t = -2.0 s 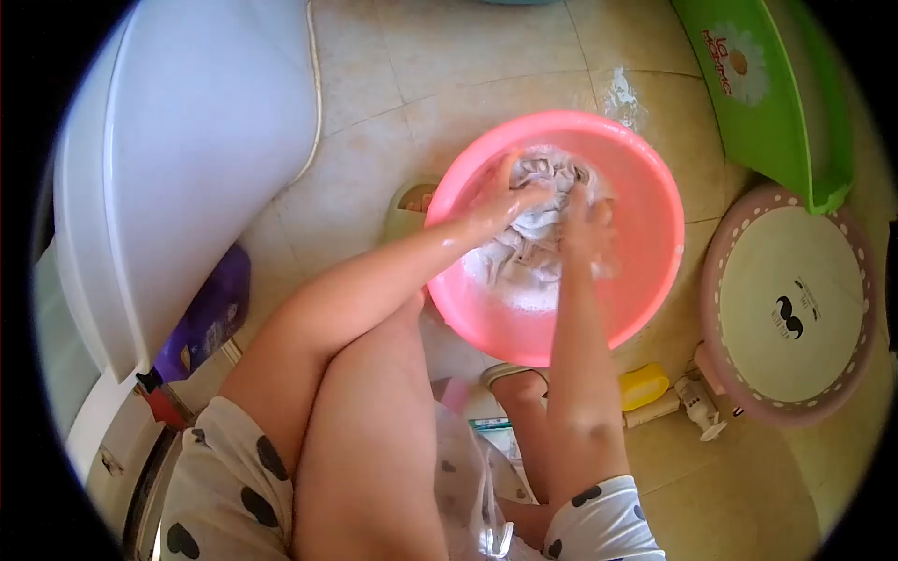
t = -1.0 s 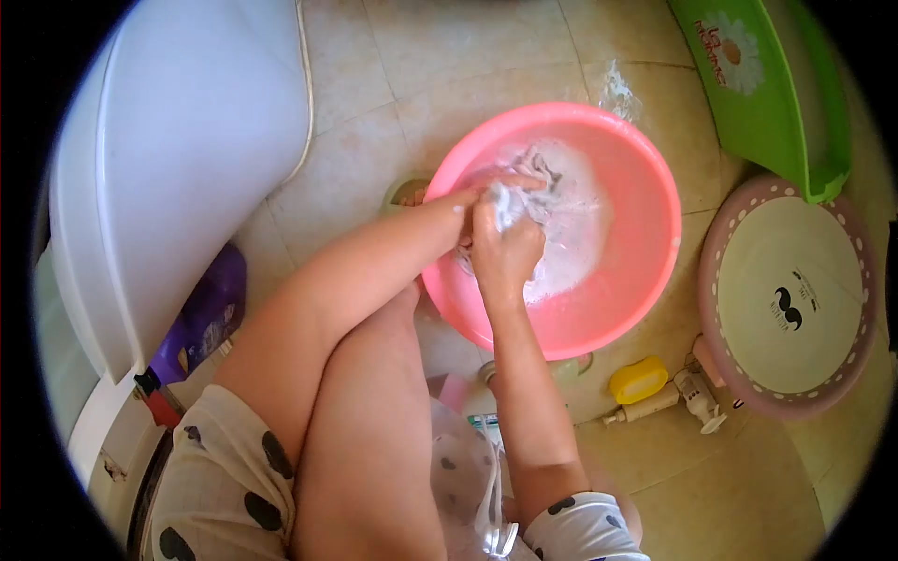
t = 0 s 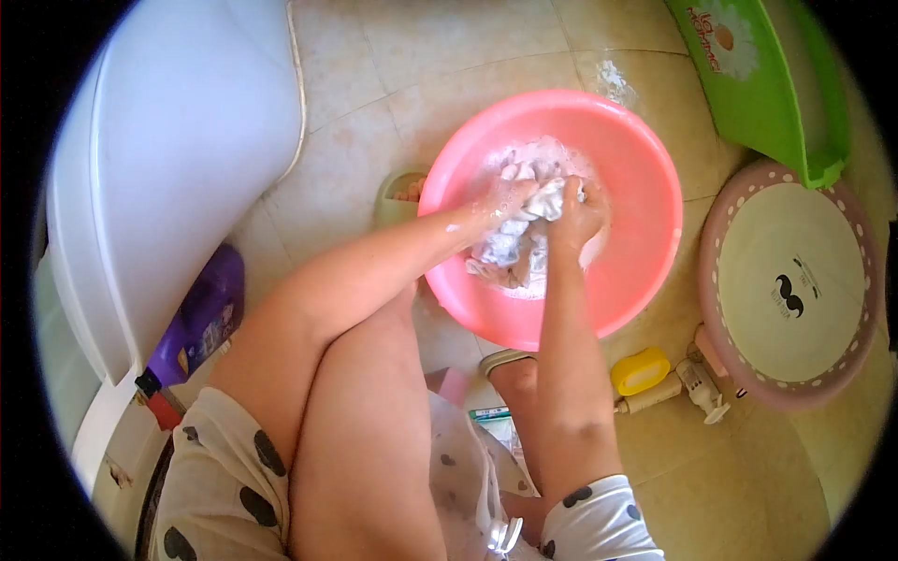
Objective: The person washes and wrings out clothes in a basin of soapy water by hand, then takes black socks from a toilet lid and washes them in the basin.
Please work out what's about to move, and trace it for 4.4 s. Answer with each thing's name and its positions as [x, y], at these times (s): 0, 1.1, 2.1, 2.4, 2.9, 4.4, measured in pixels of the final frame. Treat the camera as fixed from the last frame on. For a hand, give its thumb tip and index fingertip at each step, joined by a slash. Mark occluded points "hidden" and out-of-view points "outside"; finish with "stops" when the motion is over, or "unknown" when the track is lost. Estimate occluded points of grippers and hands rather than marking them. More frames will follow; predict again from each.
wet white garment: [544, 201] [547, 193] [539, 169] [544, 207] [543, 166] outside
left hand: [539, 180]/[544, 196] [531, 181]/[508, 182] [531, 144]/[512, 147] [539, 206]/[541, 209] [532, 146]/[532, 176] outside/[740, 493]
right hand: [569, 178]/[568, 184] [531, 217]/[555, 204] [532, 182]/[544, 175] [550, 180]/[563, 187] [515, 188]/[519, 178] outside

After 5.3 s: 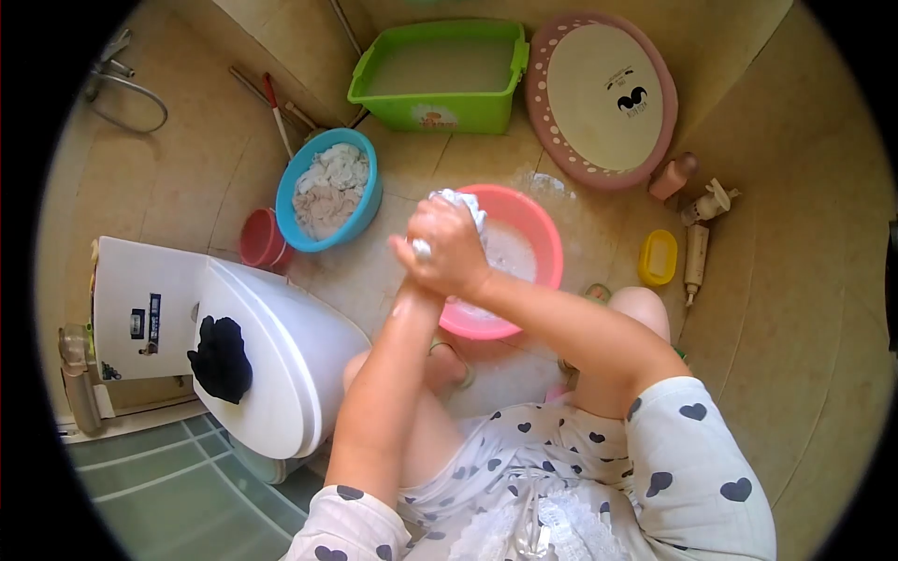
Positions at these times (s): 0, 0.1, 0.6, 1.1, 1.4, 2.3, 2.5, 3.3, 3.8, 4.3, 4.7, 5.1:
wet white garment: [452, 217] [434, 217] [429, 211] [436, 194] [450, 177] [437, 186] [428, 181] [420, 173] [455, 158] [488, 194] [517, 169] [473, 189]
small pale gray sock: hidden hidden hidden hidden hidden hidden hidden [382, 153] [406, 153] [443, 194] [415, 173] [437, 144]
left hand: [414, 213]/[431, 203] [432, 208]/[448, 201] [380, 192]/[426, 182] [406, 179]/[450, 178] [427, 172]/[457, 170] [406, 158]/[422, 159] [380, 160]/[402, 155] [346, 164]/[378, 144] [383, 161]/[396, 150] [454, 176]/[476, 178] [401, 166]/[419, 153] [467, 186]/[461, 145]
right hand: [402, 251]/[417, 242] [411, 210]/[425, 214] [439, 177]/[434, 176] [409, 204]/[418, 187] [422, 168]/[424, 177] [447, 151]/[438, 159] [461, 156]/[452, 156] [476, 175]/[460, 144] [479, 121]/[470, 123] [502, 127]/[486, 136] [548, 110]/[522, 113] [492, 124]/[461, 150]

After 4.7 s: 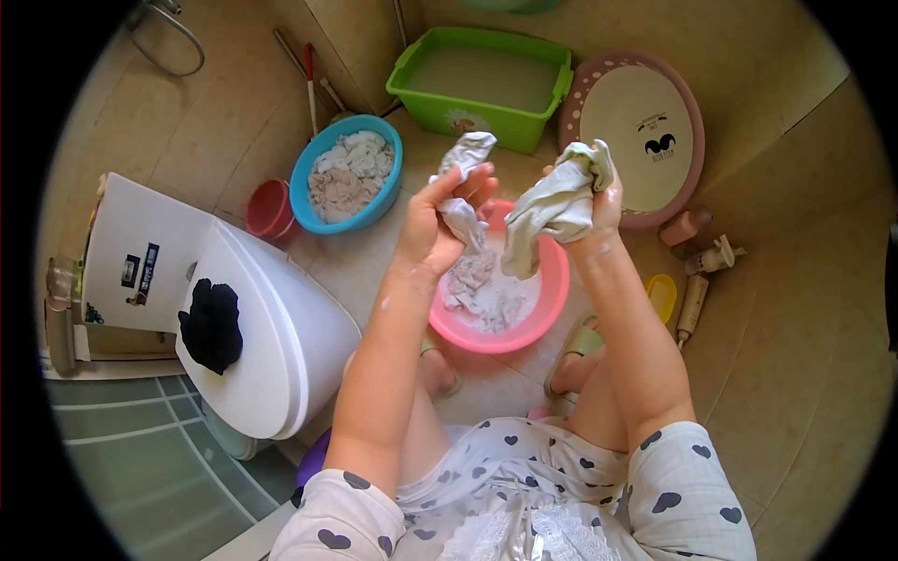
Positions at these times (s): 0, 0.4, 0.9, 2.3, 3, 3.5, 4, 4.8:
wet white garment: [558, 199] [517, 211] [482, 191] [511, 186] [477, 194] [543, 174] [487, 212] [519, 220]
small pale gray sock: [463, 182] [494, 160] [435, 169] [454, 183] [429, 184] [435, 213] [430, 191] [413, 205]
left hand: [453, 174]/[470, 164] [515, 208]/[514, 166] [462, 166]/[477, 165] [492, 213]/[481, 180] [434, 162]/[471, 159] [442, 179]/[451, 173] [460, 168]/[482, 163] [367, 167]/[407, 165]
right hand: [599, 150]/[576, 148] [547, 152]/[510, 169] [518, 156]/[502, 190] [552, 167]/[547, 153] [537, 158]/[495, 196] [578, 139]/[578, 137] [526, 164]/[506, 190] [534, 204]/[511, 195]

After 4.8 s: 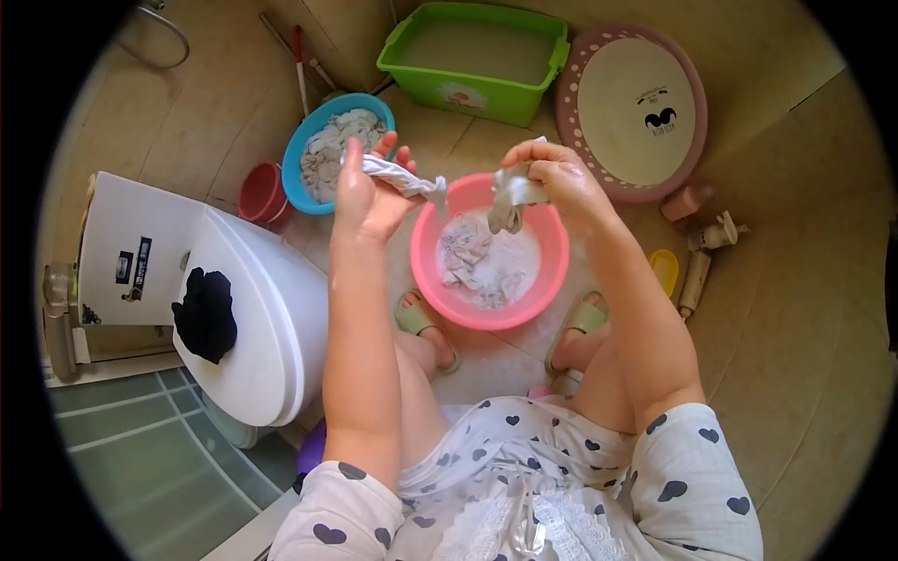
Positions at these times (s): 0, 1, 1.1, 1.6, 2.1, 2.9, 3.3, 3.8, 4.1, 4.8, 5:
wet white garment: [515, 191] [499, 156] [489, 162] [513, 152] [490, 172] [463, 178] [454, 185] [449, 178] [455, 194] [419, 174] [412, 172]
left hand: [354, 141]/[395, 137] [424, 159]/[375, 124] [468, 178]/[442, 118] [502, 223]/[498, 203] [411, 144]/[489, 149] [495, 171]/[501, 160] [484, 168]/[495, 162] [446, 149]/[486, 150] [476, 168]/[487, 172] [445, 144]/[452, 152] [441, 143]/[450, 155]
right hand: [530, 173]/[506, 165] [491, 144]/[487, 140] [478, 159]/[473, 152] [546, 98]/[549, 67] [462, 174]/[458, 151] [515, 142]/[525, 147] [498, 158]/[510, 159] [445, 202]/[462, 206] [451, 166]/[461, 193] [463, 219]/[418, 215] [461, 251]/[402, 264]

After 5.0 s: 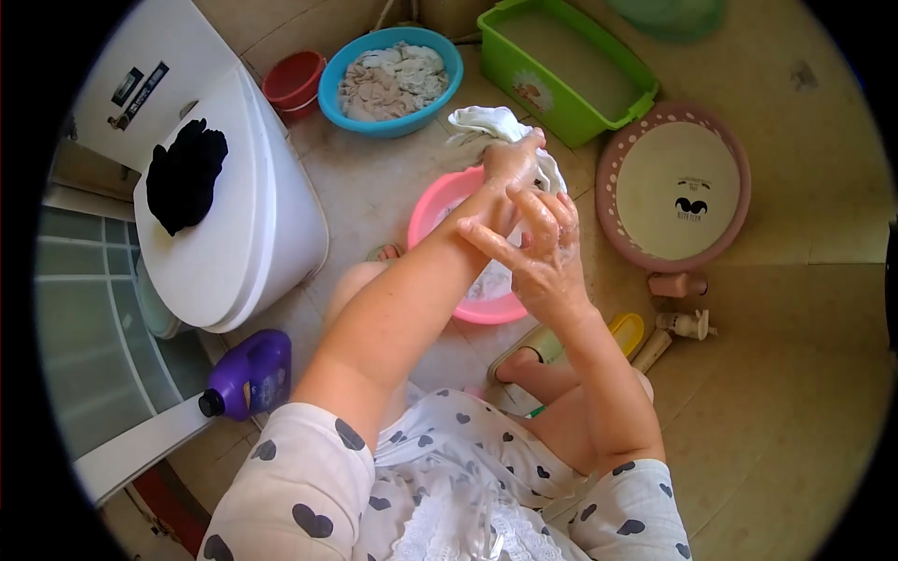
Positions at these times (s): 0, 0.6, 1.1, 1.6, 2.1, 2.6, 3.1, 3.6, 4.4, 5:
wet white garment: [509, 140] [529, 146] [547, 165] [521, 135] [558, 163] [529, 171] [563, 174] [539, 179] [548, 194] [572, 196]
left hand: [541, 129]/[539, 144] [557, 140]/[568, 140] [587, 181]/[595, 175] [544, 109]/[569, 128] [549, 148]/[561, 161] [548, 152]/[556, 169] [583, 146]/[592, 146] [535, 128]/[546, 151] [543, 163]/[557, 179] [562, 162]/[580, 180]
right hand: [524, 241]/[469, 226] [530, 192]/[564, 152] [603, 164]/[609, 172] [555, 185]/[563, 145] [574, 172]/[576, 169] [536, 191]/[539, 192] [589, 195]/[589, 149] [537, 193]/[549, 187] [543, 172]/[554, 193] [548, 163]/[562, 188]

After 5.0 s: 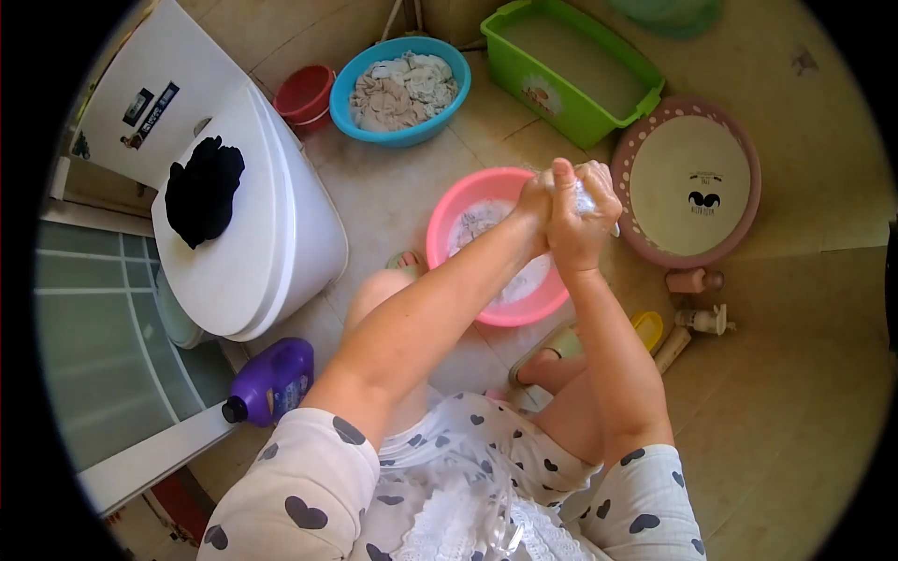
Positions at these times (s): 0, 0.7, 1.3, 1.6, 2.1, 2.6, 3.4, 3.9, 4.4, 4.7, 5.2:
wet white garment: [579, 196] [601, 170] [579, 189] [584, 191] [569, 195] [570, 210] [592, 194] [586, 176] [644, 227] [599, 206] [608, 204]
left hand: [569, 163]/[587, 180] [626, 194]/[604, 155] [566, 155]/[586, 168] [589, 161]/[609, 169] [539, 139]/[551, 153] [573, 171]/[587, 185] [576, 121]/[587, 133] [617, 202]/[598, 196] [631, 208]/[644, 238] [607, 254]/[603, 240] [608, 222]/[604, 192]
right hand: [554, 165]/[569, 189] [650, 153]/[612, 149] [584, 154]/[586, 164] [616, 144]/[595, 161] [542, 189]/[557, 193] [601, 154]/[594, 175] [614, 200]/[596, 176] [594, 158]/[614, 157] [693, 213]/[676, 190] [595, 178]/[603, 178] [626, 154]/[617, 165]

